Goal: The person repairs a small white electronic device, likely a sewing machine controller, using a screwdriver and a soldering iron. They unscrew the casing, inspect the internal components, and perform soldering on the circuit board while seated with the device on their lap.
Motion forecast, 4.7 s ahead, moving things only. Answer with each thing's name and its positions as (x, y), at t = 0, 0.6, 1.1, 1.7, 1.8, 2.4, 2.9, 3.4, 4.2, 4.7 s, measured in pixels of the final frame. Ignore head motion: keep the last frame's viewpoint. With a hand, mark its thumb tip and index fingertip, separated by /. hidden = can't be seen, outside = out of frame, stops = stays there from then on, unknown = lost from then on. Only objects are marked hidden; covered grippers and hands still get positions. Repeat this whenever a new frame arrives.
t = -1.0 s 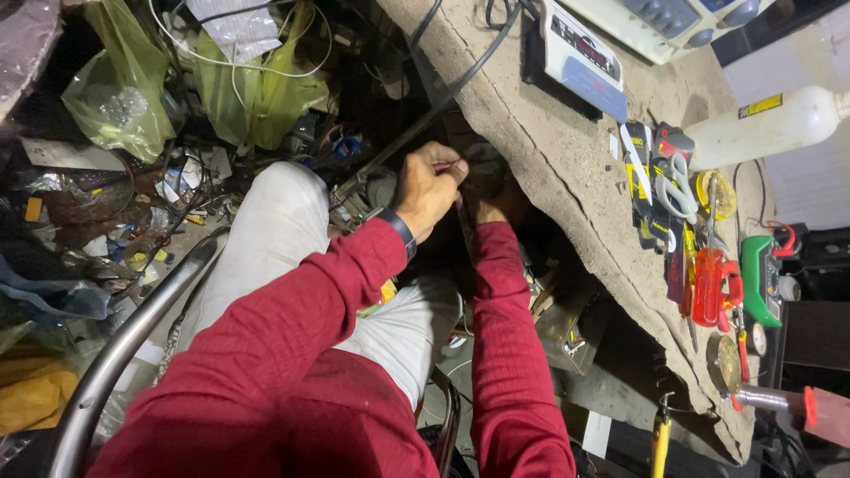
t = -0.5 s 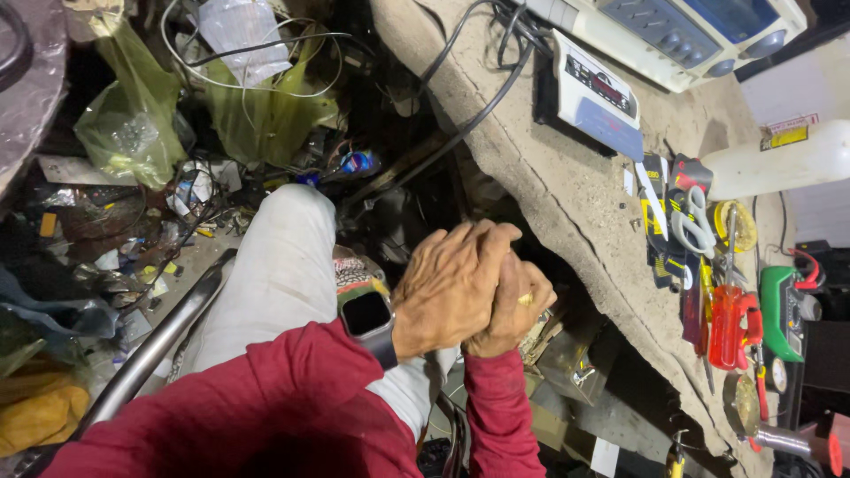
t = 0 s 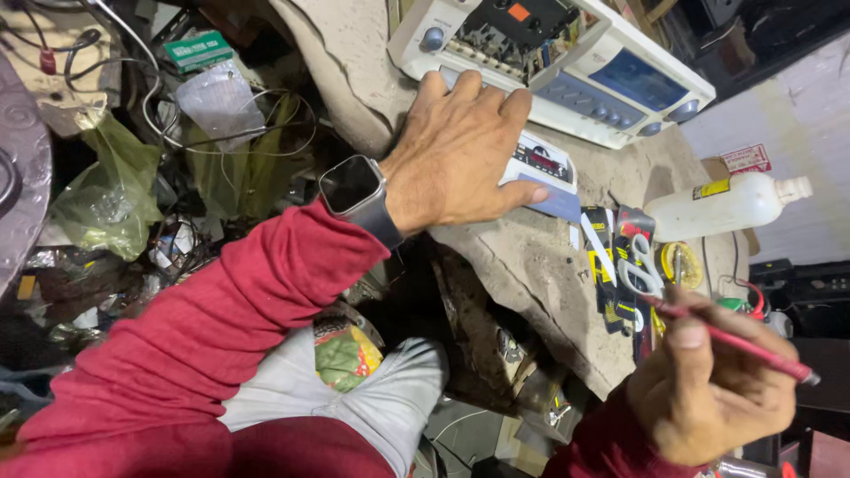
red pen-like screwdriver: (734, 343) (612, 179) (590, 172) (576, 177) (585, 177) (573, 180) (562, 177) (568, 171) (715, 197) (622, 179)
left hand: (543, 202)/(514, 98) (503, 232)/(544, 94) (504, 230)/(544, 96) (513, 217)/(541, 112) (518, 218)/(541, 117) (506, 227)/(536, 99) (502, 216)/(538, 111) (508, 212)/(540, 110) (515, 182)/(534, 97) (515, 192)/(538, 98)
right hand: (685, 318)/(721, 313) (587, 175)/(670, 172) (562, 173)/(625, 172) (552, 182)/(604, 172) (556, 187)/(618, 162) (556, 181)/(587, 177) (553, 180)/(582, 191) (561, 174)/(597, 186) (708, 200)/(720, 205) (665, 294)/(625, 270)

